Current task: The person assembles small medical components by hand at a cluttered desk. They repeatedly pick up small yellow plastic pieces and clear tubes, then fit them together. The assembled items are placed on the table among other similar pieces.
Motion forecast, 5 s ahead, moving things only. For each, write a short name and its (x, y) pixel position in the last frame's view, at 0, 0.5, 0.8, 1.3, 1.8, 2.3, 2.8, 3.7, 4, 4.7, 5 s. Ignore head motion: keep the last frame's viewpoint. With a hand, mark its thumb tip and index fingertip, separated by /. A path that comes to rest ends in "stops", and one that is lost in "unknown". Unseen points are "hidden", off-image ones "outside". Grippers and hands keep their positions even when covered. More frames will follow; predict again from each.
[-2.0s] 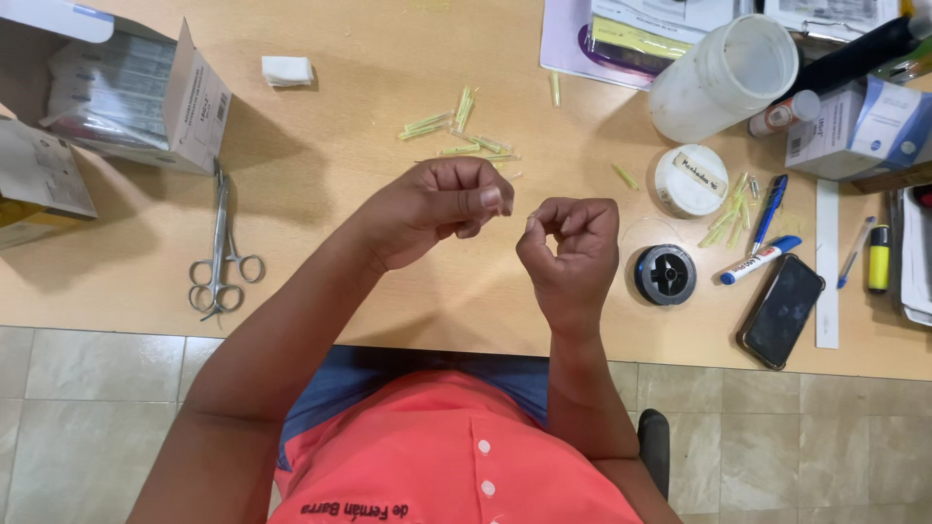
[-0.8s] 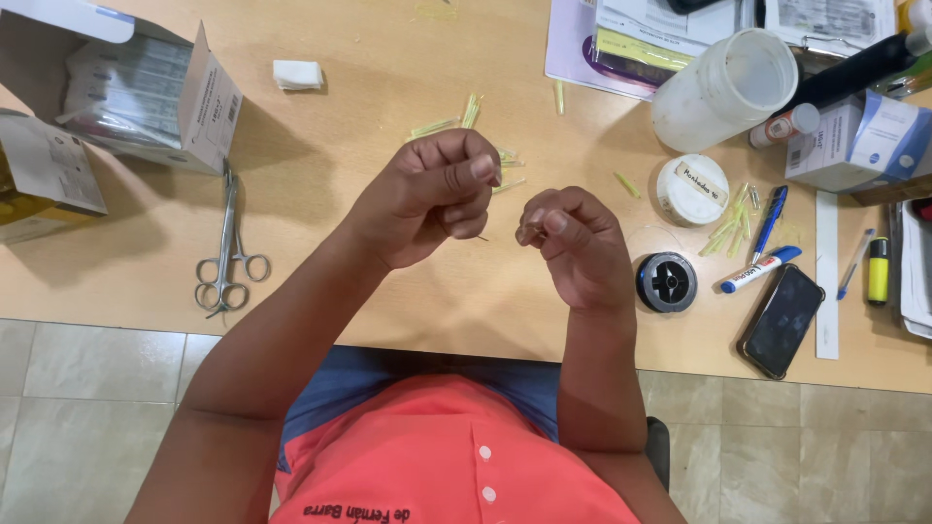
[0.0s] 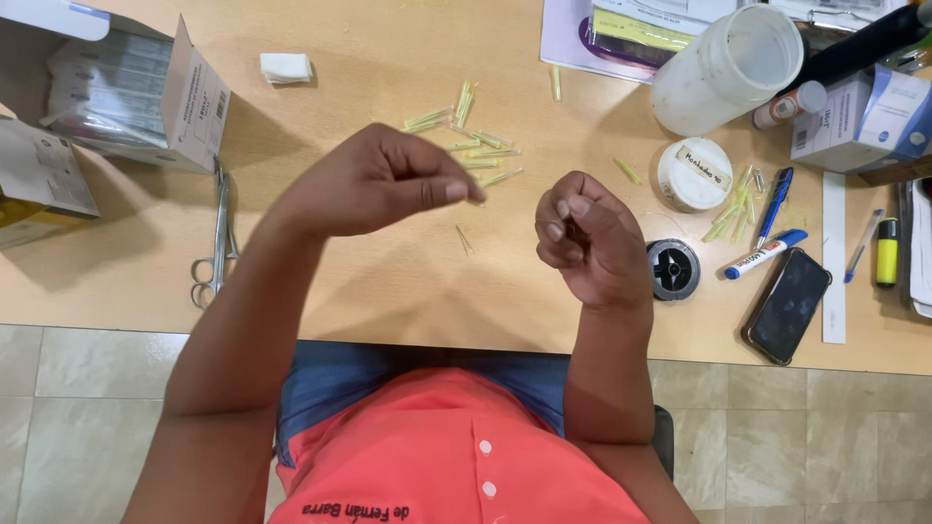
thin metal needle: (465, 237) (478, 250) (487, 238) (487, 238) (478, 242) (484, 240) (479, 238) (491, 266) (504, 265) (515, 234) (522, 216)
left hand: (461, 179)/(482, 187) (329, 173)/(374, 169) (344, 164)/(397, 68) (426, 285)/(451, 86) (373, 152)/(470, 174) (428, 230)/(439, 181) (366, 128)/(364, 163) (252, 79)/(251, 107) outside (507, 218)/(503, 106) (511, 221)/(518, 211)
right hand: (570, 201)/(564, 210) (583, 204)/(566, 208) (568, 217)/(551, 195) (513, 219)/(507, 190) (482, 188)/(482, 185) (554, 178)/(555, 160) (610, 217)/(616, 198) (673, 262)/(679, 250) (664, 236)/(664, 230) (564, 211)/(559, 203) (542, 222)/(562, 186)

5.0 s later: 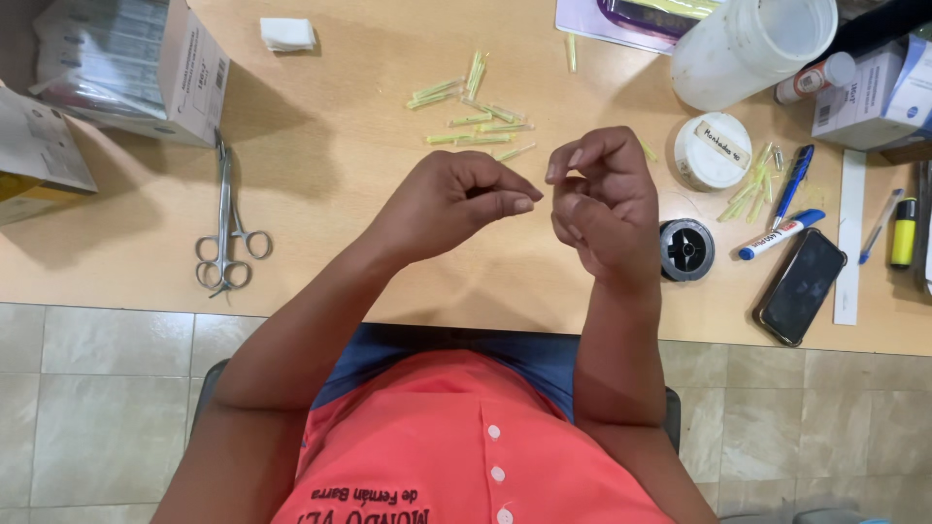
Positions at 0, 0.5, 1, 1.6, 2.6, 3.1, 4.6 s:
thin metal needle: (540, 196) (537, 205) (530, 201) (541, 204) (539, 213) (535, 214) (533, 223)
left hand: (530, 202)/(536, 192) (531, 210)/(532, 195) (518, 205)/(523, 195) (530, 208)/(533, 199) (532, 217)/(534, 211) (524, 220)/(528, 211) (526, 227)/(528, 216)
right hand: (561, 202)/(584, 165) (546, 223)/(558, 194) (556, 204)/(565, 200) (547, 205)/(556, 212) (552, 209)/(555, 222) (547, 221)/(553, 226) (539, 223)/(541, 221)

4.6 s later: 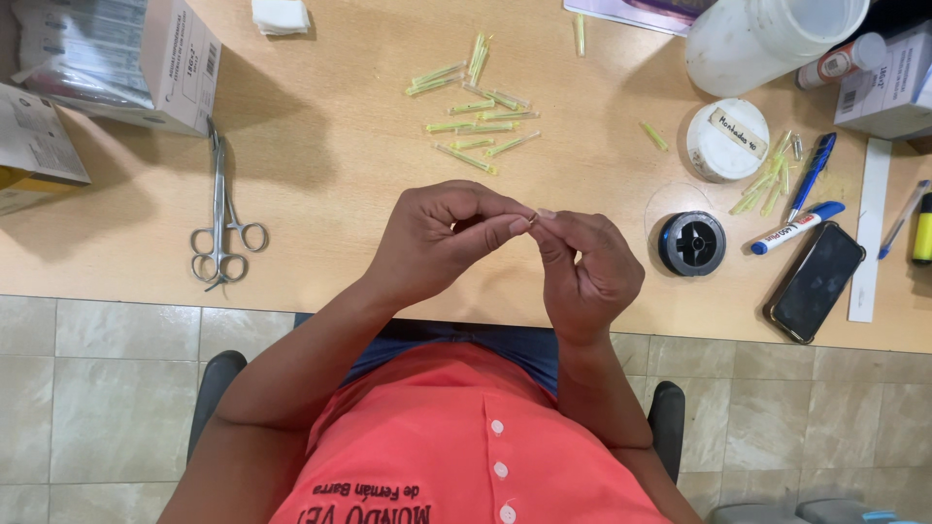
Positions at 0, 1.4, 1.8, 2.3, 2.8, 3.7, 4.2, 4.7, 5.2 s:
left hand: (527, 223)/(530, 211) (534, 237)/(534, 232) (528, 242)/(535, 228) (521, 232)/(526, 215) (519, 220)/(530, 211) (515, 226)/(525, 214) (509, 209)/(510, 216) (517, 211)/(516, 209) (511, 209)/(514, 209)
right hand: (541, 218)/(544, 216) (545, 230)/(553, 232) (545, 242)/(556, 244) (547, 221)/(562, 216) (537, 221)/(538, 220) (533, 225)/(535, 225) (527, 214)/(529, 216) (543, 210)/(538, 213) (529, 209)/(532, 212)

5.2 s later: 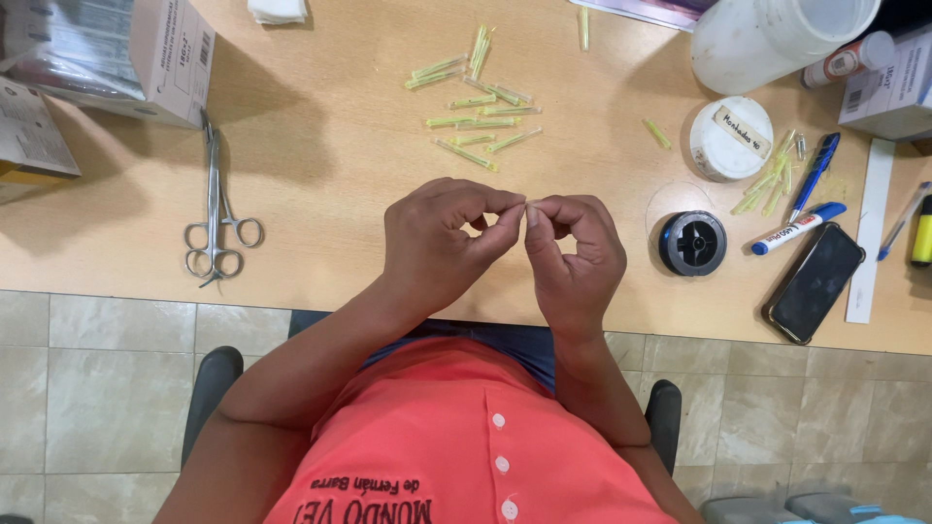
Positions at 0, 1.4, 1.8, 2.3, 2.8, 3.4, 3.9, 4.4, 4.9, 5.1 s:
thin metal needle: (526, 204) (512, 213) (522, 213) (548, 187) (549, 180) (558, 183) (549, 185) stops
left hand: (515, 206)/(518, 207) (506, 221)/(507, 222) (516, 221)/(516, 222) (539, 193)/(537, 196) (541, 187)/(539, 189) (545, 183)/(555, 175) (544, 188)/(542, 192) stops
right hand: (533, 206)/(535, 209) (554, 218)/(554, 221) (547, 213)/(550, 217) (572, 192)/(575, 195) (572, 190)/(573, 191) (560, 192)/(561, 191) (553, 191)/(559, 189) (560, 181)/(559, 179) (563, 182)/(563, 188) (557, 179)/(554, 185)

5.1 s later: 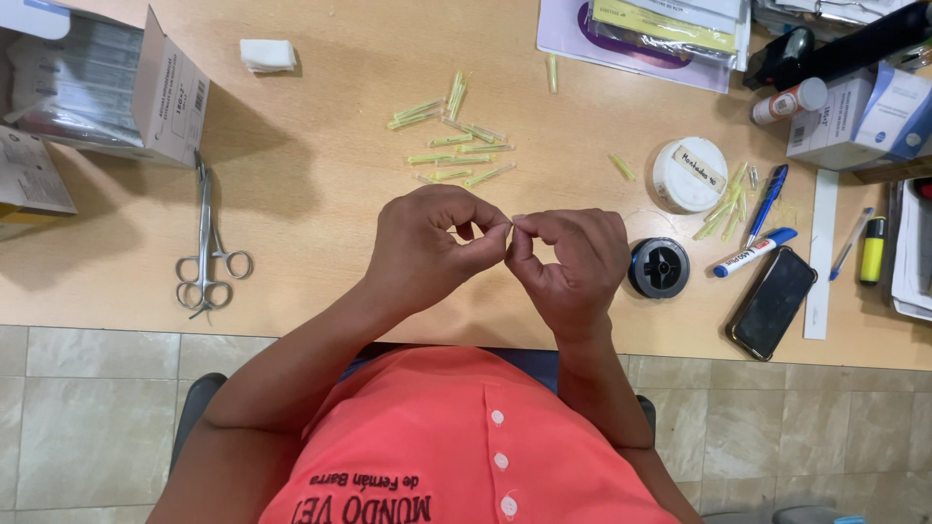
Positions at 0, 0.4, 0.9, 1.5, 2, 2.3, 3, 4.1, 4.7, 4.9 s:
thin metal needle: (511, 223) (516, 221) (520, 225) (513, 217) (506, 221) (507, 226) (505, 229) (557, 222) (459, 230) (463, 231)
left hand: (508, 226)/(504, 232) (508, 224)/(507, 230) (512, 229)/(512, 233) (509, 222)/(503, 224) (503, 225)/(498, 228) (503, 231)/(499, 236) (499, 231)/(496, 234) (480, 207)/(479, 207) (458, 186)/(458, 196) (467, 191)/(464, 206)
right hand: (523, 218)/(520, 223) (525, 217)/(525, 223) (533, 223)/(531, 230) (525, 223)/(529, 219) (537, 225)/(534, 224) (518, 223)/(513, 222) (517, 224)/(515, 220) (706, 266)/(704, 250) (869, 402)/(866, 361) (806, 397)/(819, 331)

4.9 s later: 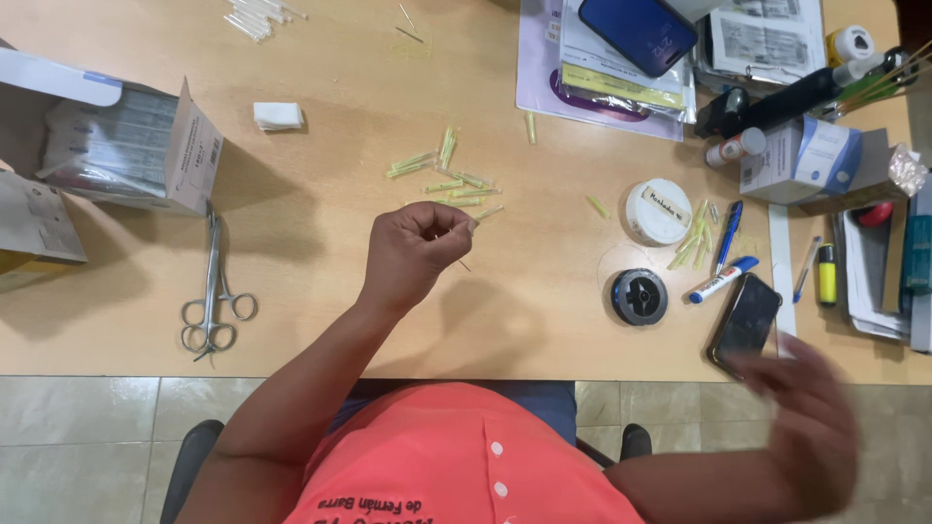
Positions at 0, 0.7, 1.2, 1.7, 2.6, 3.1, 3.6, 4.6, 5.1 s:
thin metal needle: (466, 265) (499, 255) hidden hidden hidden hidden hidden hidden hidden
left hand: (468, 228)/(466, 242) (495, 258)/(488, 260) (462, 234)/(455, 234) (427, 186)/(428, 182) (406, 163)/(404, 171) (444, 172)/(449, 176) (506, 276)/(504, 272) (380, 202)/(375, 208) (527, 316)/(531, 309)
right hand: (788, 405)/(790, 343) (510, 262)/(511, 258) (634, 268)/(630, 274) (629, 304)/(625, 306) (658, 308)/(631, 255) (602, 292)/(577, 277) (513, 279)/(513, 217) (768, 213)/(756, 231) (600, 211)/(594, 201)

